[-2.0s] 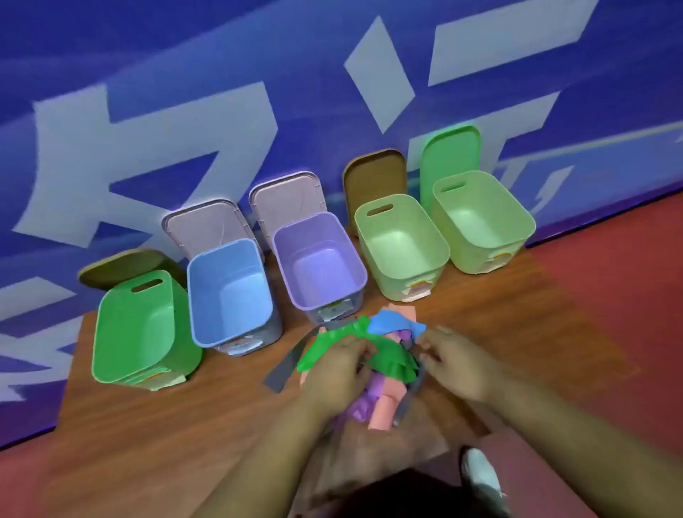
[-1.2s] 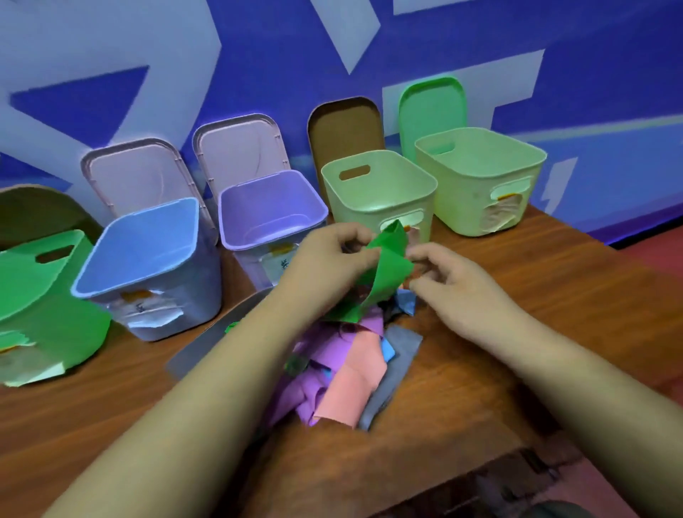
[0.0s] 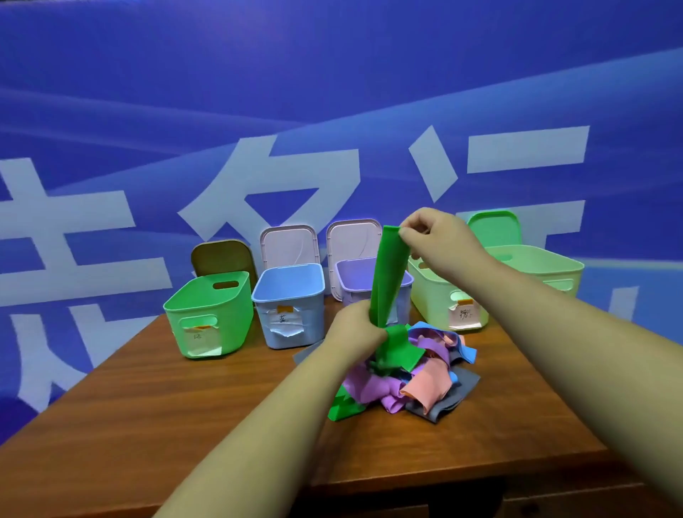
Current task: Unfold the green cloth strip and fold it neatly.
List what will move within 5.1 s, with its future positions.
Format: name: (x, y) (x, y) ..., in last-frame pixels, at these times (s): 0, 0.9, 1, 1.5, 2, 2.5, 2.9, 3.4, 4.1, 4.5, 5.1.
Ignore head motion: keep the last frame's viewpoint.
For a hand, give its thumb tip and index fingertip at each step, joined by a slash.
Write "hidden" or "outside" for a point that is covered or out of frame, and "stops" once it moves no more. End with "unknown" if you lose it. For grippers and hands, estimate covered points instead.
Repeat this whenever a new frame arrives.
green cloth strip: (388, 276) (387, 247) (380, 254) (291, 320) (185, 392) (162, 423) (168, 421) stops
green cloth strip: (399, 350) (399, 350) (399, 350) (399, 350) (399, 350) (399, 350) (399, 350) (399, 350) (389, 343) (391, 339) (384, 350)
left hand: (381, 334)/(380, 328) (373, 324)/(381, 316) (363, 331)/(368, 327) (270, 402)/(266, 381) (152, 478)/(150, 453) (115, 502)/(116, 467) (140, 438)/(110, 431) (345, 379)/(352, 364) (379, 355)/(385, 348) (385, 346)/(389, 345) (377, 333)/(385, 337)
right hand: (404, 230)/(402, 238) (410, 160)/(406, 164) (404, 165)/(400, 171) (315, 231)/(313, 236) (219, 304)/(218, 306) (203, 348)/(203, 352) (217, 353)/(211, 348) (367, 319)/(364, 323) (414, 348)/(413, 350) (411, 349)/(406, 316) (398, 333)/(396, 327)

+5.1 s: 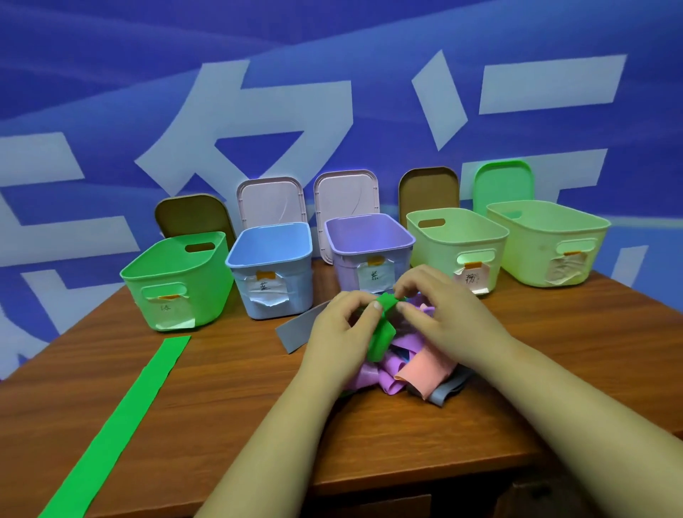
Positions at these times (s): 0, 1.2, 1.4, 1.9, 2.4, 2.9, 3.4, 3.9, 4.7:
green cloth strip: (382, 324) (387, 206) (402, 203) (380, 199) (304, 267) (153, 368) (117, 407) (120, 421) (121, 421)
left hand: (375, 305)/(384, 309) (353, 223)/(380, 226) (395, 271)/(392, 257) (379, 301)/(384, 291) (281, 365)/(277, 339) (95, 496)/(86, 474) (37, 515)/(31, 507) outside/(24, 517) (233, 394)/(230, 401)
right hand: (400, 305)/(399, 298) (391, 60)/(397, 61) (394, 62)/(397, 63) (382, 62)/(381, 60) (321, 150)/(320, 140) (201, 265)/(202, 258) (176, 321)/(176, 317) (170, 326)/(172, 322) (267, 292)/(258, 293)

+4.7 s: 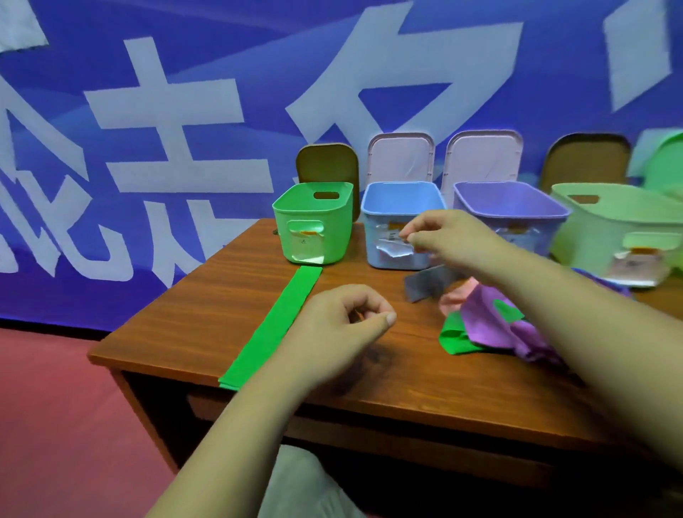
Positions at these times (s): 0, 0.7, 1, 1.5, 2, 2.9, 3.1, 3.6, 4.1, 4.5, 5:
green cloth strip: (459, 335) (472, 326) (461, 311) (468, 305) (474, 315) (497, 229) (516, 215) (502, 200) (491, 226) (484, 207) (460, 191)
left hand: (390, 318)/(388, 323) (463, 312)/(467, 305) (452, 282)/(463, 285) (456, 308)/(444, 285) (492, 329)/(476, 310) (460, 179)/(471, 175) (480, 132)/(480, 129) (517, 48)/(507, 72) (498, 98)/(500, 98) (478, 177)/(469, 173) (441, 269)/(454, 256)
right hand: (411, 239)/(402, 238) (512, 330)/(498, 288) (490, 319)/(493, 305) (495, 312)/(506, 319) (493, 315)/(508, 319) (533, 276)/(541, 267) (550, 233)/(545, 242) (512, 135)/(507, 133) (522, 115)/(516, 113) (507, 89)/(502, 92) (498, 58)/(492, 60)

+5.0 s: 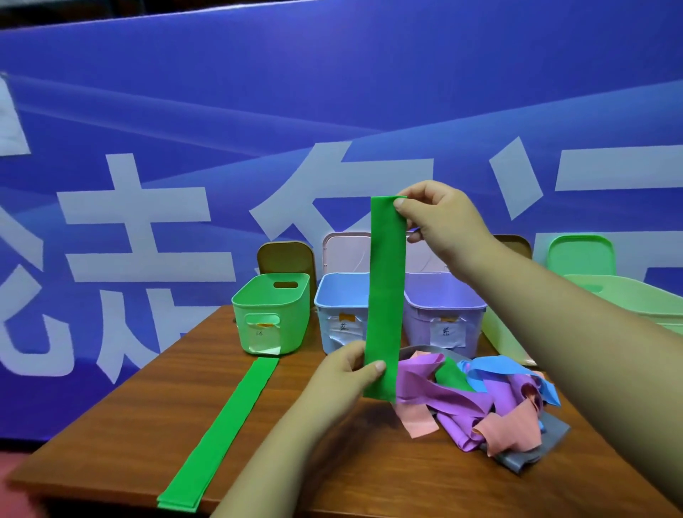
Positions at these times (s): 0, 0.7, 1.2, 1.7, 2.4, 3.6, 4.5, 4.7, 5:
green cloth strip: (385, 297) (269, 371) (220, 411) (220, 425) (220, 429) (220, 428) (234, 424) stops
left hand: (378, 363)/(388, 351) (221, 446)/(215, 446) (169, 487)/(164, 492) (175, 479)/(171, 482) (168, 501)/(172, 481) (172, 502)/(168, 463) (450, 367)/(458, 366) (439, 380)/(463, 369) (437, 373)/(451, 364)
right hand: (400, 204)/(396, 206) (313, 287)/(310, 288) (266, 335)/(266, 340) (271, 350)/(269, 353) (272, 354)/(267, 355) (270, 360)/(273, 356) (488, 354)/(483, 357) (492, 384)/(491, 389) (482, 390)/(488, 395)

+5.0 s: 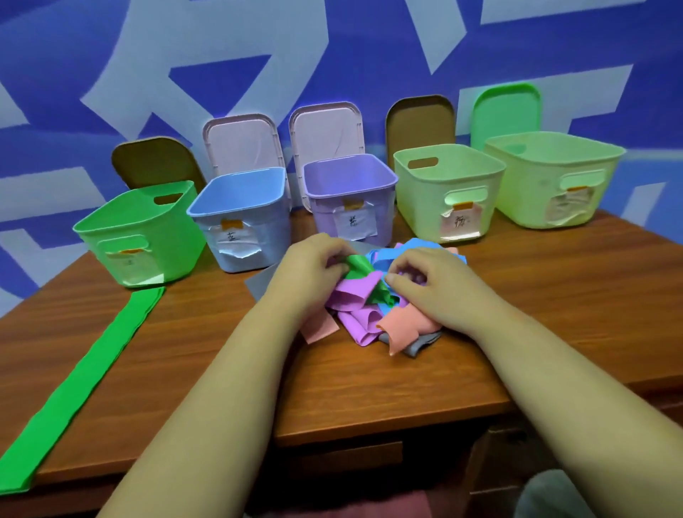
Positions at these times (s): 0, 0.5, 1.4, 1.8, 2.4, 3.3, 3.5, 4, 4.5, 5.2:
green cloth strip: (361, 269) (353, 247) (353, 243) (354, 249) (331, 206) (336, 183) (330, 177) (283, 181) (178, 240) (61, 366)
left hand: (340, 269)/(355, 257) (328, 241)/(343, 226) (314, 227)/(306, 211) (316, 204)/(306, 202) (340, 111)/(319, 101) (291, 76)/(292, 50) (325, 130)/(326, 114) (289, 287)/(294, 276) (157, 356)/(149, 341) outside
right hand: (387, 279)/(394, 283) (366, 265)/(371, 240) (372, 249)/(384, 249) (365, 259)/(374, 261) (323, 175)/(320, 169) (330, 34)/(328, 38) outside outside (199, 102)/(196, 111) (134, 257)/(135, 265)

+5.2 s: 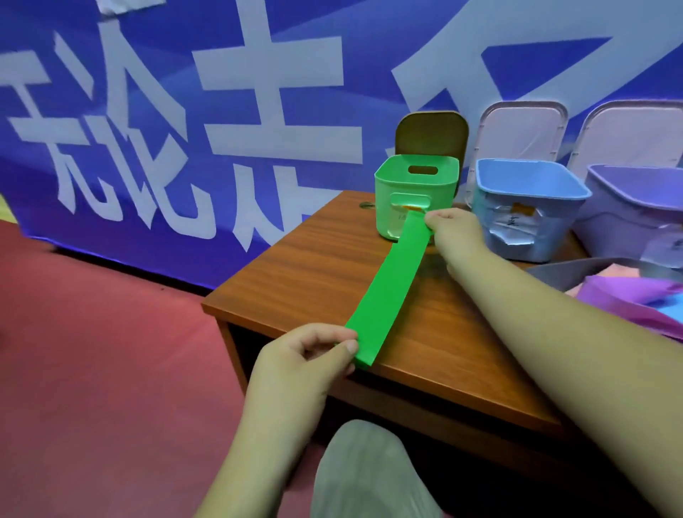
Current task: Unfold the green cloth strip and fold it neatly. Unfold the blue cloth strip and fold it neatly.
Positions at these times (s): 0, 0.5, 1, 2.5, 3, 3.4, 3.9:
green cloth strip: (391, 286) (380, 297) (381, 303) (379, 302) (402, 290) stops
blue cloth strip: (670, 305) (670, 305) (670, 305) (670, 305) (670, 305) (670, 305) outside
left hand: (352, 344)/(356, 338) (351, 351)/(350, 347) (361, 371)/(362, 345) (351, 369)/(356, 337) (418, 305)/(420, 298) outside outside
right hand: (424, 215)/(422, 222) (411, 231)/(409, 234) (408, 238)/(407, 237) (411, 243)/(405, 241) (471, 240)/(470, 248) outside outside

